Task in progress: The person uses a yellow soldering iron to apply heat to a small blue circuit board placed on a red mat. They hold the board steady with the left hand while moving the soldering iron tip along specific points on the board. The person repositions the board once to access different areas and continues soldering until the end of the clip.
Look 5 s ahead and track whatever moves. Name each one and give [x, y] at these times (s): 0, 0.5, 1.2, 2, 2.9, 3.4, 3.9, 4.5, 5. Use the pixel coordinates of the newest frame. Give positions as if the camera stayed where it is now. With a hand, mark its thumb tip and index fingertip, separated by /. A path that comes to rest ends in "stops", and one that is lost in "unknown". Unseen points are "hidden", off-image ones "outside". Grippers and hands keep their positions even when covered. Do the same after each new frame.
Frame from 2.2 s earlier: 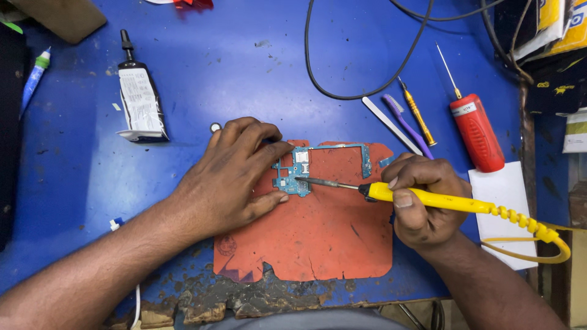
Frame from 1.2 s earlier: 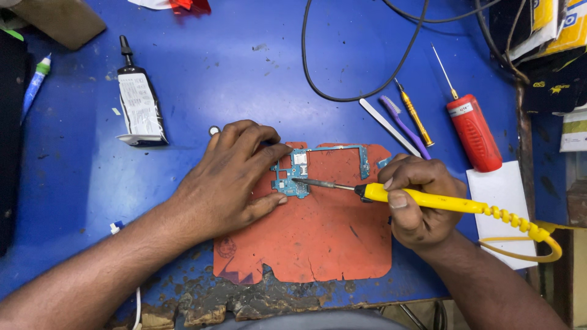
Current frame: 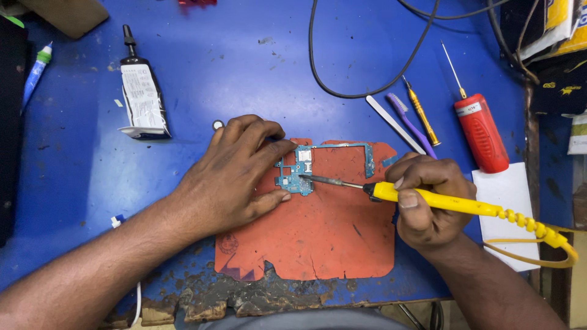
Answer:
yellow soldering iron: [438, 201] [435, 200] [433, 202] [438, 205] [434, 205] [438, 206] [453, 205] stops
right hand: [406, 187]/[411, 181] [401, 188]/[406, 182] [400, 190]/[405, 183] [405, 191]/[410, 183] [401, 193]/[407, 184] [407, 193]/[411, 184] [423, 193]/[427, 182] [420, 191]/[425, 180] [419, 189]/[424, 178]

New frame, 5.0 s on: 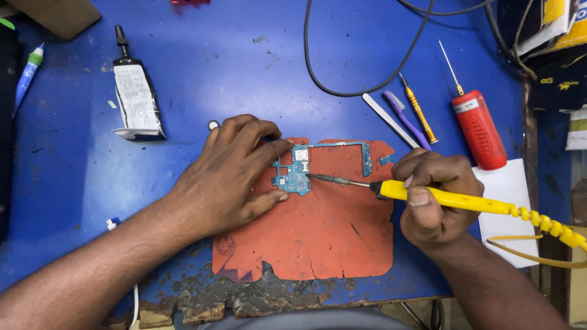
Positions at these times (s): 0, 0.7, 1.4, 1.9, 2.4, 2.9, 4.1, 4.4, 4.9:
yellow soldering iron: [449, 200] [448, 199] [447, 201] [444, 201] [444, 200] [444, 200] [470, 204] [483, 209] [471, 212]
small blue circuit board: [300, 169] [300, 168] [300, 169] [300, 168] [300, 169] [301, 168] [298, 190] [295, 188] [304, 180]
left hand: [280, 202]/[285, 145] [281, 201]/[287, 144] [281, 201]/[287, 143] [280, 201]/[286, 144] [282, 201]/[286, 145] [282, 201]/[286, 146] [279, 221]/[292, 159] [268, 213]/[289, 168] [293, 215]/[285, 169]
right hand: [417, 187]/[422, 176] [415, 187]/[419, 176] [412, 187]/[418, 177] [411, 186]/[414, 178] [411, 186]/[418, 176] [410, 187]/[416, 175] [437, 195]/[440, 183] [449, 198]/[450, 186] [436, 201]/[440, 189]

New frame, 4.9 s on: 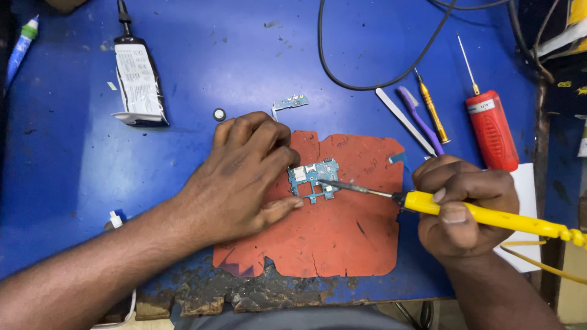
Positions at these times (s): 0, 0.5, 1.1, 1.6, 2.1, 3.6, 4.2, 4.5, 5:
yellow soldering iron: [484, 216] [462, 218] [461, 219] [461, 220] [458, 218] [454, 224] stops
left hand: [297, 211]/[291, 163] [298, 219]/[291, 174] stops
right hand: [449, 204]/[451, 191] [427, 206]/[431, 192] [424, 205]/[429, 192] [423, 204]/[429, 191] [420, 205]/[422, 196] [416, 205]/[425, 193] stops

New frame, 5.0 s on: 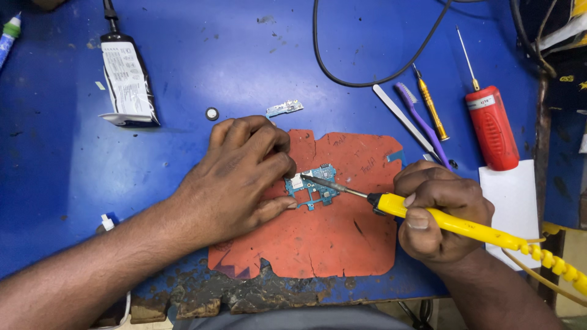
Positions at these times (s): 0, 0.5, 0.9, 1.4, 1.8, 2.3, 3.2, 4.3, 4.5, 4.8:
yellow soldering iron: [451, 223] [447, 224] [447, 223] [451, 229] [451, 236] [489, 233] [502, 233] [500, 211] [495, 207] [484, 213]
small blue circuit board: [307, 178] [306, 178] [307, 178] [307, 179] [307, 179] [306, 176] [291, 163] [297, 175] [298, 181] [298, 186]
left hand: [288, 212]/[285, 172] [288, 211]/[285, 172] [288, 211]/[285, 172] [288, 212]/[285, 171] [288, 212]/[285, 171] [290, 215]/[288, 166] [294, 197]/[291, 134] [297, 205]/[297, 143] [291, 205]/[309, 158] [289, 207]/[309, 161]
right hand: [411, 205]/[422, 191] [408, 205]/[418, 191] [408, 204]/[416, 193] [410, 208]/[420, 195] [406, 215]/[411, 213] [448, 215]/[448, 206] [470, 214]/[468, 199] [464, 200]/[472, 180] [460, 195]/[462, 184] [450, 202]/[456, 186]

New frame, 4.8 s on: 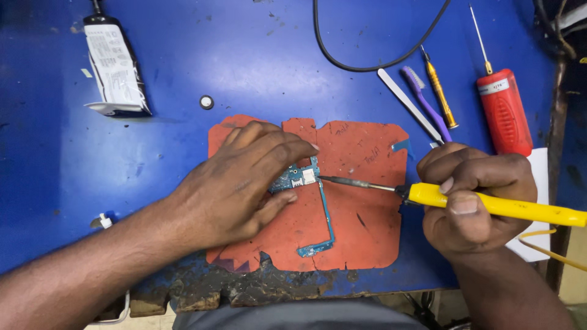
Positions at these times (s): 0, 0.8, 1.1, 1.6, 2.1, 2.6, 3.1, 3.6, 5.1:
yellow soldering iron: [495, 205] [473, 211] [474, 213] [478, 214] [478, 216] [477, 216] [477, 215] [476, 213] [474, 206]
right hand: [459, 194]/[465, 177] [433, 193]/[439, 184] [434, 194]/[438, 185] [440, 197]/[444, 185] [439, 197]/[444, 186] [439, 197]/[442, 186] [436, 195]/[442, 186] [437, 194]/[441, 184] [435, 187]/[438, 178]

